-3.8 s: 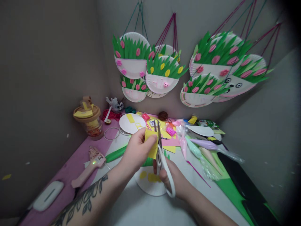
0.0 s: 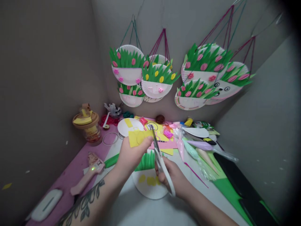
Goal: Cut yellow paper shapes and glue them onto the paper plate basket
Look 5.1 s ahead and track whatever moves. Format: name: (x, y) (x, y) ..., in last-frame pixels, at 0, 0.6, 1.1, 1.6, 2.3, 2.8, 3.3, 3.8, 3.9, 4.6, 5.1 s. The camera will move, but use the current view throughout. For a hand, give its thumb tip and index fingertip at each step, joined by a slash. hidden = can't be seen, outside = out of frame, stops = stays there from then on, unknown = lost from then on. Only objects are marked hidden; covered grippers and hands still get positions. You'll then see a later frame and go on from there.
yellow paper strip: (140, 137) (142, 139) (141, 138) (141, 130) (146, 127) (150, 125) (152, 126) (153, 128) (154, 128) (155, 130) (155, 131)
left hand: (153, 137)/(148, 144) (154, 138)/(149, 148) (152, 140)/(149, 150) (149, 137)/(148, 145) (146, 136)/(145, 144) (148, 134)/(146, 141) (148, 136)/(146, 144) (148, 136)/(145, 145) (147, 136)/(145, 145) (146, 137)/(143, 147) (145, 137)/(142, 147)

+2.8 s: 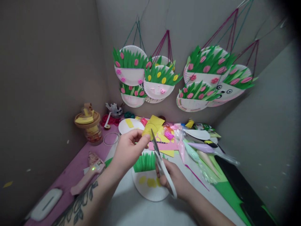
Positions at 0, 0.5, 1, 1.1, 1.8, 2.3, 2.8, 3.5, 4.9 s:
yellow paper strip: (153, 126) (154, 127) (156, 129) (156, 128) (158, 131) (158, 132) (158, 134) (159, 136) (159, 145)
left hand: (150, 135)/(148, 142) (150, 136)/(148, 144) (150, 137)/(147, 146) (150, 137)/(147, 146) (148, 138)/(145, 148) (147, 138)/(144, 147) (146, 138)/(143, 148) (148, 139)/(145, 149) (145, 140)/(145, 148)

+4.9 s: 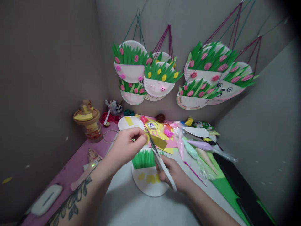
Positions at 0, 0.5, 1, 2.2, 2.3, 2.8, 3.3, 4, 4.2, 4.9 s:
white-handled scissors: (158, 156) (158, 157) (158, 156) (169, 143) (173, 141) (168, 147) (168, 157) (187, 149) (190, 139) (191, 138)
yellow paper strip: (159, 142) (157, 144) (156, 141) (140, 161) (140, 161) (140, 160) (141, 159) (159, 156) (168, 154) (168, 148)
small yellow paper cutout: hidden hidden hidden hidden hidden (158, 164) (163, 169) stops
left hand: (145, 137)/(145, 145) (144, 138)/(144, 145) (143, 138)/(143, 145) (138, 135)/(144, 133) (139, 139)/(143, 133) (155, 158)/(158, 156) (135, 153)/(136, 153) (149, 147)/(150, 150) (155, 160)/(165, 163) (154, 142)/(152, 130)
right hand: (153, 175)/(160, 171) (153, 176)/(159, 171) (154, 177)/(160, 172) (165, 159)/(167, 161) (168, 155)/(170, 159) (159, 160)/(161, 157) (166, 168)/(168, 167) (171, 158)/(171, 159) (172, 154)/(171, 154) (173, 150)/(178, 147)

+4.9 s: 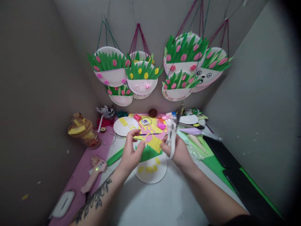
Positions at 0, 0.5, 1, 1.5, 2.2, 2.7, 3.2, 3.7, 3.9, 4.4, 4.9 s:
white-handled scissors: (174, 131) (163, 138) (152, 144) (147, 153) stops
yellow paper strip: (155, 144) (146, 150) (135, 141) (131, 139) (129, 142) (130, 142) (130, 142) stops
left hand: (143, 141)/(140, 131) (150, 150)/(147, 151) (139, 139)/(136, 142) (136, 137)/(134, 140) (136, 138)/(135, 142) stops
right hand: (160, 144)/(164, 141) (155, 150)/(158, 146) (149, 160)/(154, 157) (142, 170)/(147, 166) (143, 173)/(147, 168) (143, 172)/(146, 168) (141, 171)/(146, 168) (142, 171)/(147, 167) (142, 171)/(147, 167) stops

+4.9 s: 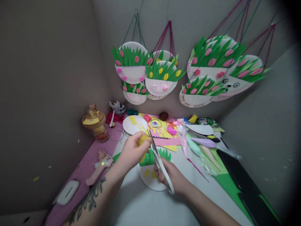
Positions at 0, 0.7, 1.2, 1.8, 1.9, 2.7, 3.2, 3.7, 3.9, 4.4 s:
white-handled scissors: (158, 157) (157, 157) (158, 157) (157, 158) (157, 158) (178, 147) (197, 144) (166, 156) (157, 162) (159, 161)
yellow paper strip: (144, 141) (143, 140) (143, 140) (141, 140) (141, 140) (156, 160) (166, 152) (144, 137) (141, 136) (143, 139)
left hand: (151, 140)/(148, 145) (150, 139)/(147, 145) (150, 140)/(147, 146) (147, 142)/(144, 147) (146, 142)/(143, 147) (160, 167)/(160, 149) (168, 161)/(164, 154) (153, 139)/(150, 141) (151, 137)/(149, 138) (153, 139)/(150, 142)
right hand: (154, 177)/(158, 172) (155, 176)/(159, 172) (154, 175)/(159, 172) (158, 177)/(160, 172) (159, 177)/(159, 173) (163, 161)/(164, 157) (174, 152)/(179, 150) (157, 169)/(159, 166) (150, 178)/(155, 175) (154, 175)/(157, 174)

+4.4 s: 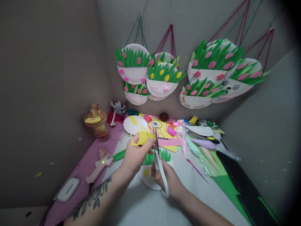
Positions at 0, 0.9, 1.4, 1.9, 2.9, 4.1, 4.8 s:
left hand: (154, 138)/(150, 141) (155, 138)/(152, 143) (153, 137)/(151, 144) (154, 137)/(150, 144) (153, 137)/(150, 146) (153, 138)/(151, 149) (152, 137)/(149, 142)

